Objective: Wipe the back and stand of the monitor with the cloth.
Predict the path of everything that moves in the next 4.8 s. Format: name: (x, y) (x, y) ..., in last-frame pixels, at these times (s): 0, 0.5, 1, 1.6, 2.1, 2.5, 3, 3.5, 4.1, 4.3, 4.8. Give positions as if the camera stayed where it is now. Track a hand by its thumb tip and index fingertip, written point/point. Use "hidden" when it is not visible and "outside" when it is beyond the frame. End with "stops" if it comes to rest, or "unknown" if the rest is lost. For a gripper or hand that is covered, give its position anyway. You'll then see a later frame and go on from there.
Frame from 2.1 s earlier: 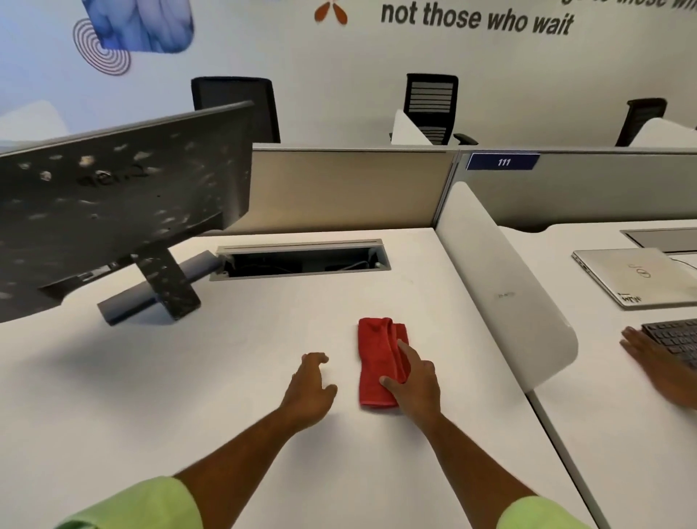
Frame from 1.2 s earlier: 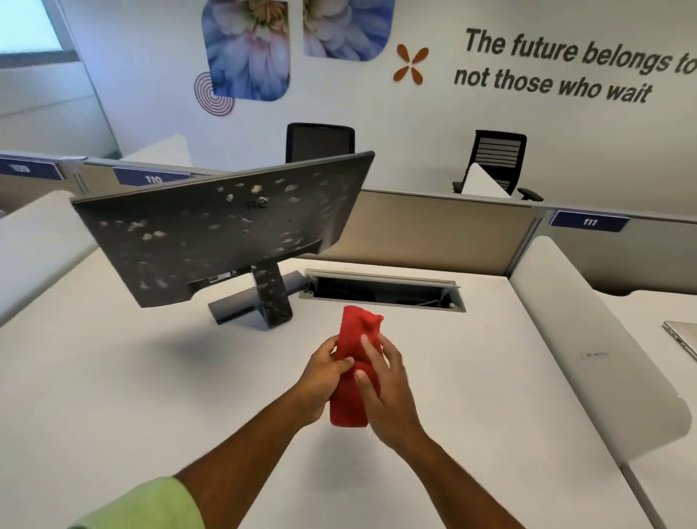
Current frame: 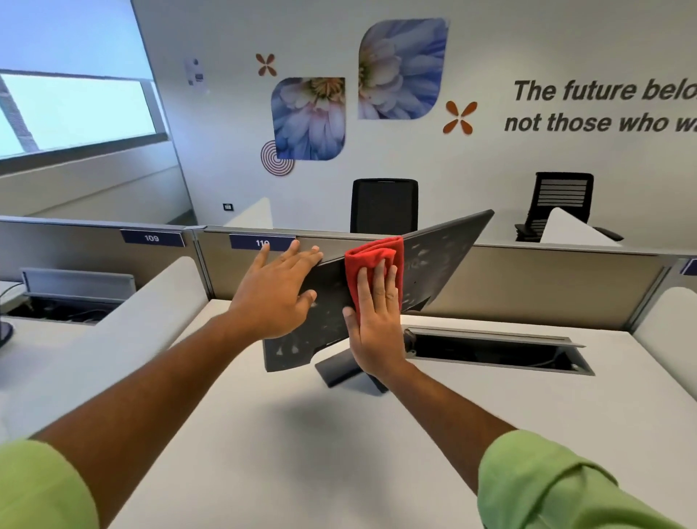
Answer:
red cloth: (374, 278) (389, 261) (418, 255) (417, 260) (420, 266) (374, 291) (346, 294) (357, 287) (332, 293) (367, 281) (324, 306)
left hand: (316, 287)/(321, 244) (319, 292)/(319, 250) (319, 293)/(319, 250) (317, 296)/(318, 251) (321, 298)/(317, 251) (320, 296)/(318, 251) (313, 297)/(318, 251) (310, 300)/(319, 250) (273, 329)/(278, 260) stops
right hand: (349, 301)/(369, 266) (373, 275)/(387, 246) (405, 260)/(421, 235) (410, 264)/(421, 232) (416, 271)/(431, 236) (359, 298)/(375, 265) (334, 316)/(345, 280) (331, 308)/(351, 269) (309, 325)/(313, 291) (354, 296)/(367, 260) (316, 338)/(314, 301)

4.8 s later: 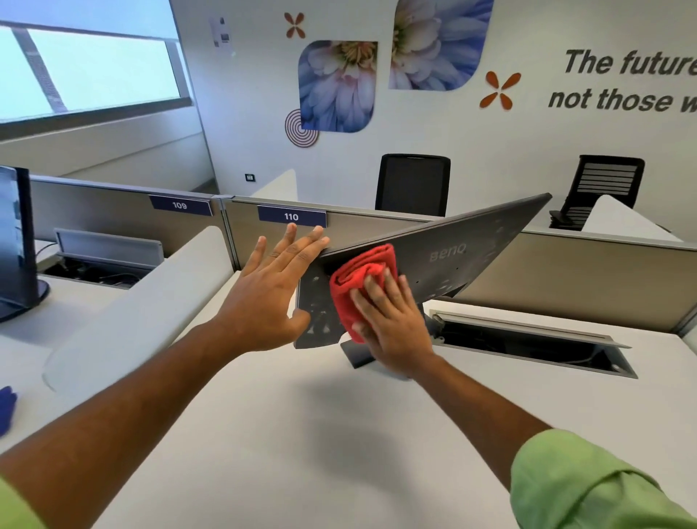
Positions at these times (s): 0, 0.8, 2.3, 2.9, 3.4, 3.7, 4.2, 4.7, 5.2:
red cloth: (363, 288) (363, 267) (329, 324) (322, 330) (319, 332) (330, 342) (325, 340) (392, 300) (350, 311)
left hand: (308, 308)/(325, 238) (318, 304)/(322, 234) (283, 314)/(325, 237) (291, 318)/(325, 241) (294, 315)/(323, 241) (287, 310)/(320, 240) (285, 315)/(317, 244) (284, 305)/(319, 236) (328, 283)/(349, 228)
right hand: (352, 321)/(354, 283) (338, 287)/(357, 245) (332, 364)/(319, 326) (325, 375)/(316, 333) (310, 371)/(308, 329) (341, 370)/(318, 342) (330, 367)/(305, 340) (375, 318)/(403, 284) (321, 331)/(363, 297)

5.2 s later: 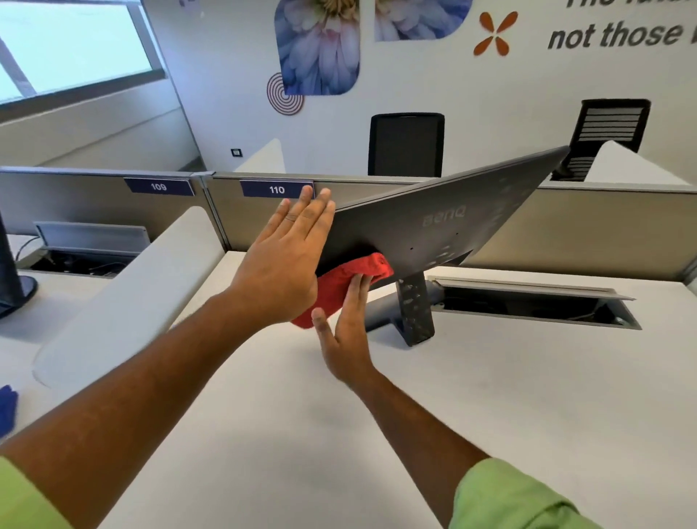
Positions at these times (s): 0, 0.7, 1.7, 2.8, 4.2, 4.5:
red cloth: (341, 286) (357, 299) (336, 299) (333, 294) (530, 191) (456, 204)
left hand: (313, 258)/(331, 196) (304, 270)/(329, 209) (326, 278)/(332, 208) (304, 283)/(319, 211) (383, 257)/(401, 183) (379, 261)/(399, 186)
right hand: (312, 309)/(354, 269) (363, 283)/(358, 286) (339, 289)/(313, 275) (361, 282)/(343, 277) (512, 197)/(549, 177) (434, 229)/(451, 193)

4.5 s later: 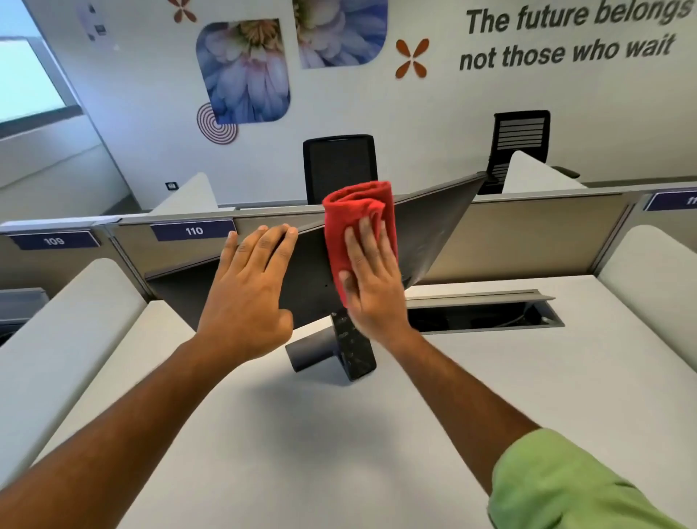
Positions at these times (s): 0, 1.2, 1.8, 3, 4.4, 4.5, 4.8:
red cloth: (360, 238) (390, 255) (438, 247) (410, 285) (346, 308) (370, 298) (378, 269)
right hand: (343, 265)/(353, 227) (372, 261)/(398, 229) (439, 237)/(454, 235) (417, 273)/(422, 277) (352, 292)/(361, 293) (378, 276)/(374, 284) (372, 263)/(403, 251)

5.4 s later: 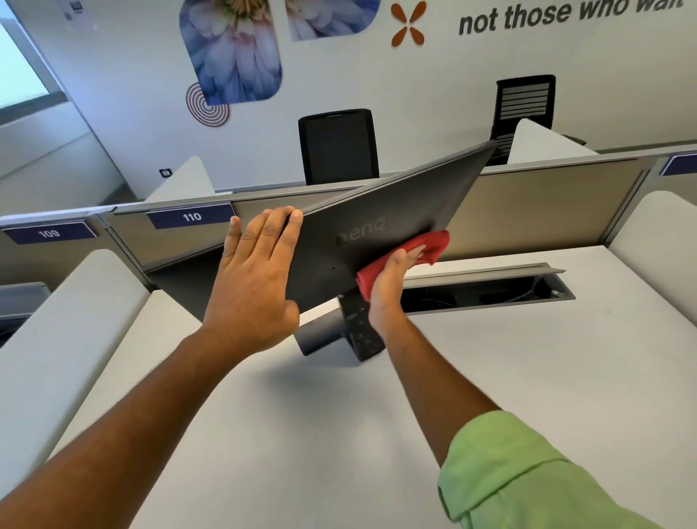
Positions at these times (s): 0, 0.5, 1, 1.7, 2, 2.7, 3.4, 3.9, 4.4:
red cloth: (401, 261) (388, 276) (333, 303) (363, 342) (354, 315) (363, 322) (370, 351) (356, 358) (350, 322)
left hand: (286, 299)/(296, 210) (287, 299)/(297, 210) (300, 300)/(294, 212) (291, 298)/(294, 213) stops
right hand: (402, 248)/(425, 246) (397, 254)/(388, 268) (328, 295)/(340, 291) (332, 365)/(366, 330) (323, 332)/(347, 299) (328, 341)/(360, 308) (339, 354)/(382, 337) (324, 365)/(372, 348) (340, 370)/(341, 325)

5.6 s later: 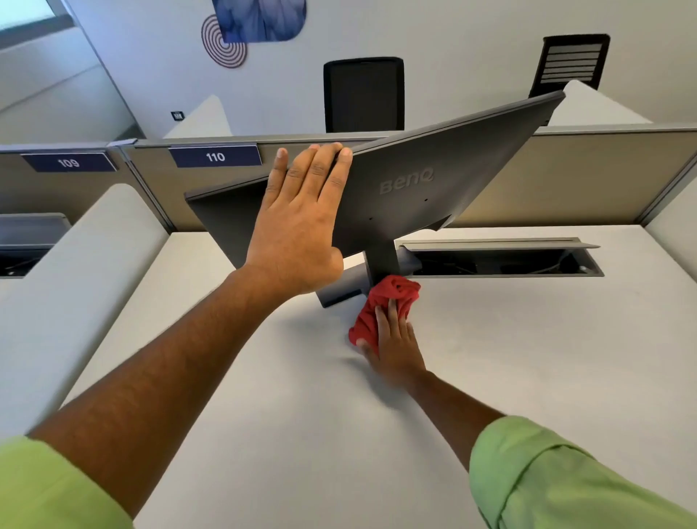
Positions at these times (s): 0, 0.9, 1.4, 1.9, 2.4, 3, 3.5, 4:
red cloth: (384, 309) (391, 306) (395, 308) (426, 251) (431, 190) (477, 105) (432, 134) (506, 171)
right hand: (359, 338)/(378, 305) (359, 315)/(393, 288) (370, 330)/(404, 295) (433, 261)/(432, 250) (400, 193)/(439, 171) (446, 136)/(477, 103) (383, 176)/(423, 132) (519, 143)/(503, 154)

